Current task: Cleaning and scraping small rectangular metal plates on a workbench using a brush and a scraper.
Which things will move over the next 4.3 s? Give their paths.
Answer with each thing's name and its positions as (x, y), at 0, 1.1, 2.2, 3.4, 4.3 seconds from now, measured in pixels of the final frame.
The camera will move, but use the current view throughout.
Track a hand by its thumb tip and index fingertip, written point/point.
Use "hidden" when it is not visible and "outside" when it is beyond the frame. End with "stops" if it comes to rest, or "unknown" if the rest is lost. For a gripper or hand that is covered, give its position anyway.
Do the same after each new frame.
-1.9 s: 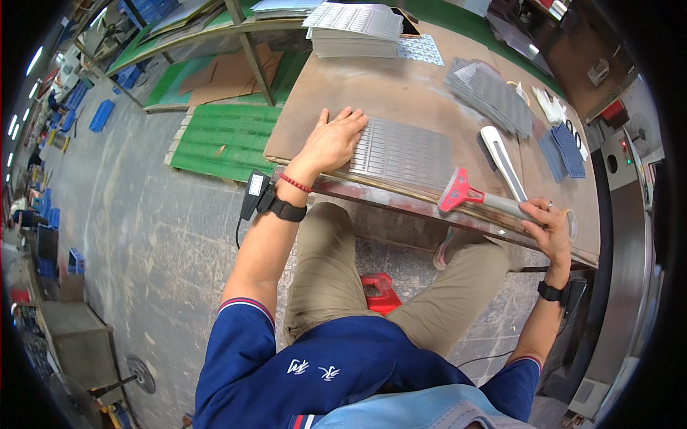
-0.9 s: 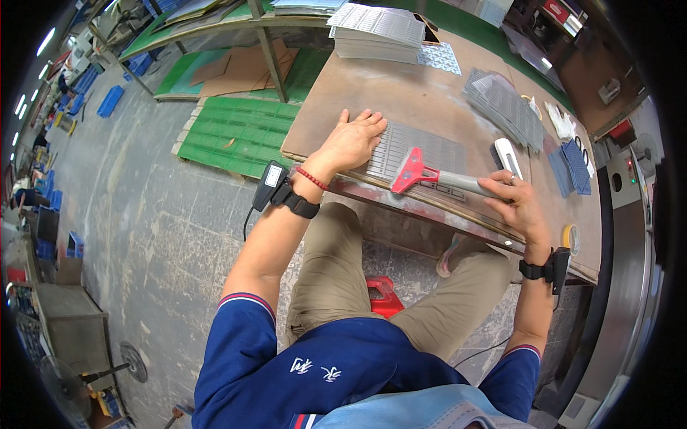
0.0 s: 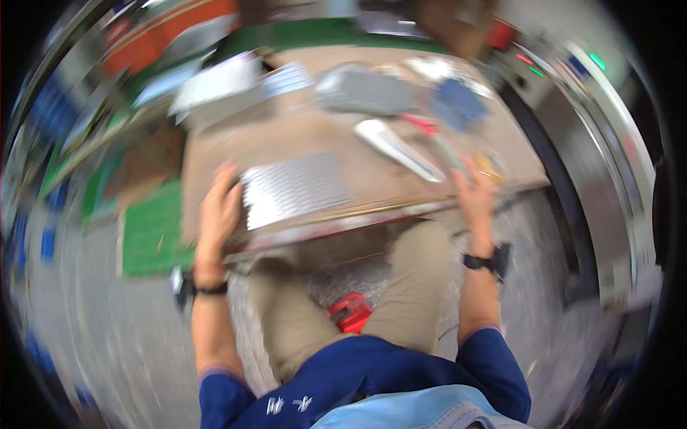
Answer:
white and gray brush: (398, 150) (387, 138) (362, 172) (304, 196) (388, 159)
gridded metal plate: (295, 190) (312, 177) (306, 182) (306, 177) (313, 182)
left hand: (236, 187)/(234, 170) (301, 237)/(287, 213) (300, 233)/(290, 215) stops
right hand: (456, 172)/(462, 157) (388, 157)/(390, 138) (370, 193)/(366, 173) (326, 207)/(318, 186) (387, 187)/(384, 165)

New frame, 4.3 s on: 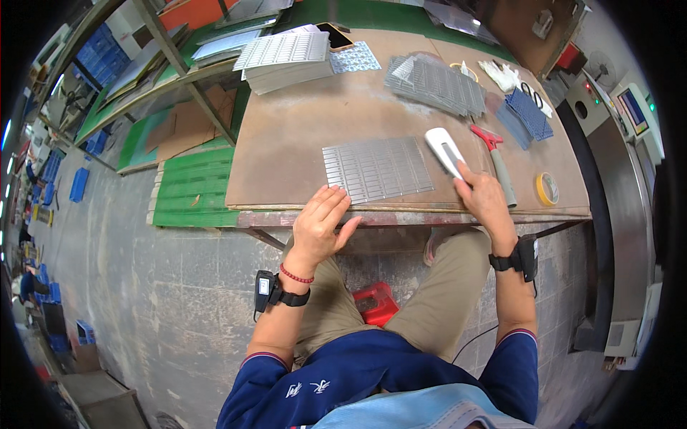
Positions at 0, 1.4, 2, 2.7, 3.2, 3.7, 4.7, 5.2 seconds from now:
white and gray brush: (454, 162) (396, 149) stops
right hand: (447, 189)/(448, 166) (444, 358)/(435, 367) (442, 348)/(433, 355) stops

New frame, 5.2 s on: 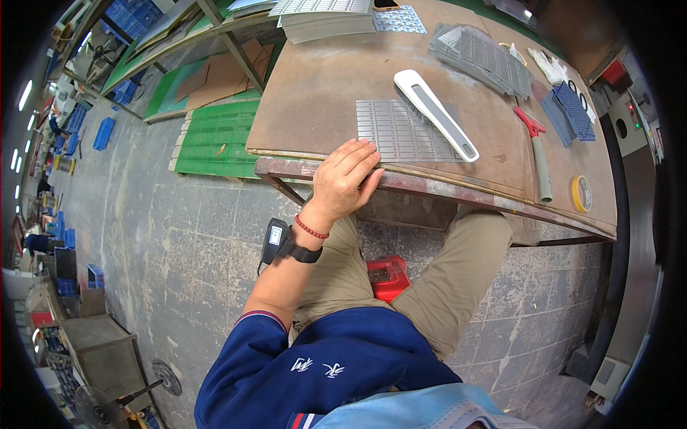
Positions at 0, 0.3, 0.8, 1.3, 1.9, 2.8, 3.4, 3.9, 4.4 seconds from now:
white and gray brush: (436, 114) (436, 114) (436, 114) (436, 114) (423, 107) (447, 137) (471, 160) (457, 170) (413, 157)
right hand: (442, 335)/(434, 338) (442, 336)/(434, 339) (444, 338)/(436, 340) (503, 314)/(497, 313) (422, 124)/(431, 106) (459, 166)/(455, 139) (473, 193)/(475, 167) (463, 205)/(464, 175) (440, 183)/(439, 155)

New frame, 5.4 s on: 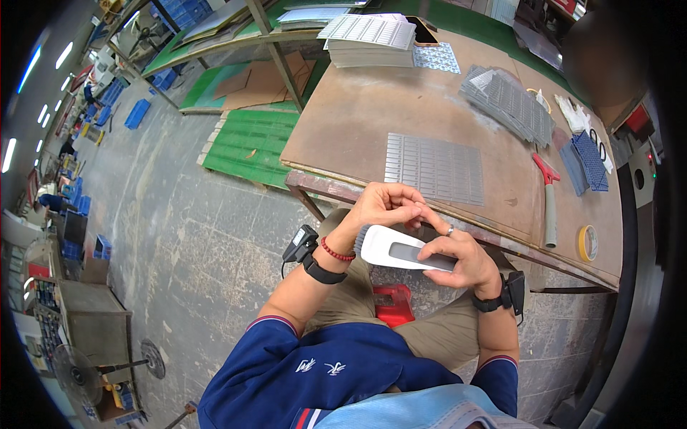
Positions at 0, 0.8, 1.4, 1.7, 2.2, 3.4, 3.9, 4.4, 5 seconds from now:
white and gray brush: (408, 252) (407, 255) (408, 260) (408, 253) (516, 190) (476, 157) (427, 165) (451, 111) (440, 185)
gridded metal plate: (434, 168) (434, 168) (434, 168) (434, 168) (438, 170) (415, 158) stops
left hand: (416, 207)/(424, 203) (415, 218)/(416, 210) (412, 221)/(415, 217) (411, 215)/(416, 210) (472, 209)/(471, 186) (397, 208)/(402, 189) (398, 213)/(398, 193) stops
right hand: (431, 273)/(423, 260) (429, 279)/(422, 262) (430, 282)/(421, 267) (430, 275)/(421, 260) (510, 200)/(516, 167) (480, 167)/(490, 148) (434, 182)/(434, 158) (446, 119)/(452, 104) (443, 204)/(446, 179)

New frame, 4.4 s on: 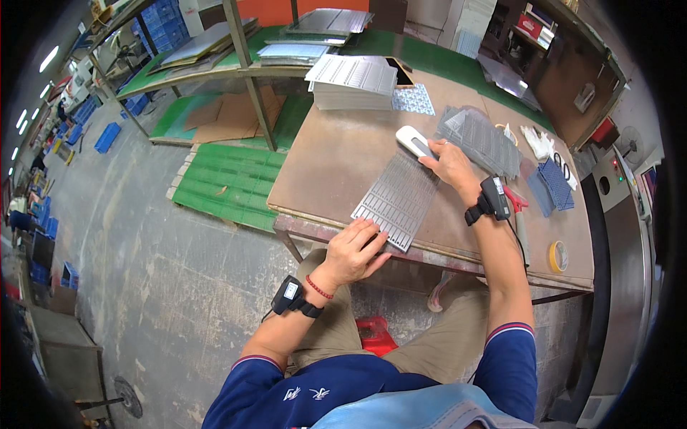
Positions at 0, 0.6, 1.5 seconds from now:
white and gray brush: (425, 151) (419, 222) (456, 218)
left hand: (385, 252)/(386, 234) (382, 250)/(382, 234) (393, 189)/(394, 165)
right hand: (421, 160)/(426, 145) (423, 240)/(424, 216) (453, 232)/(458, 207)

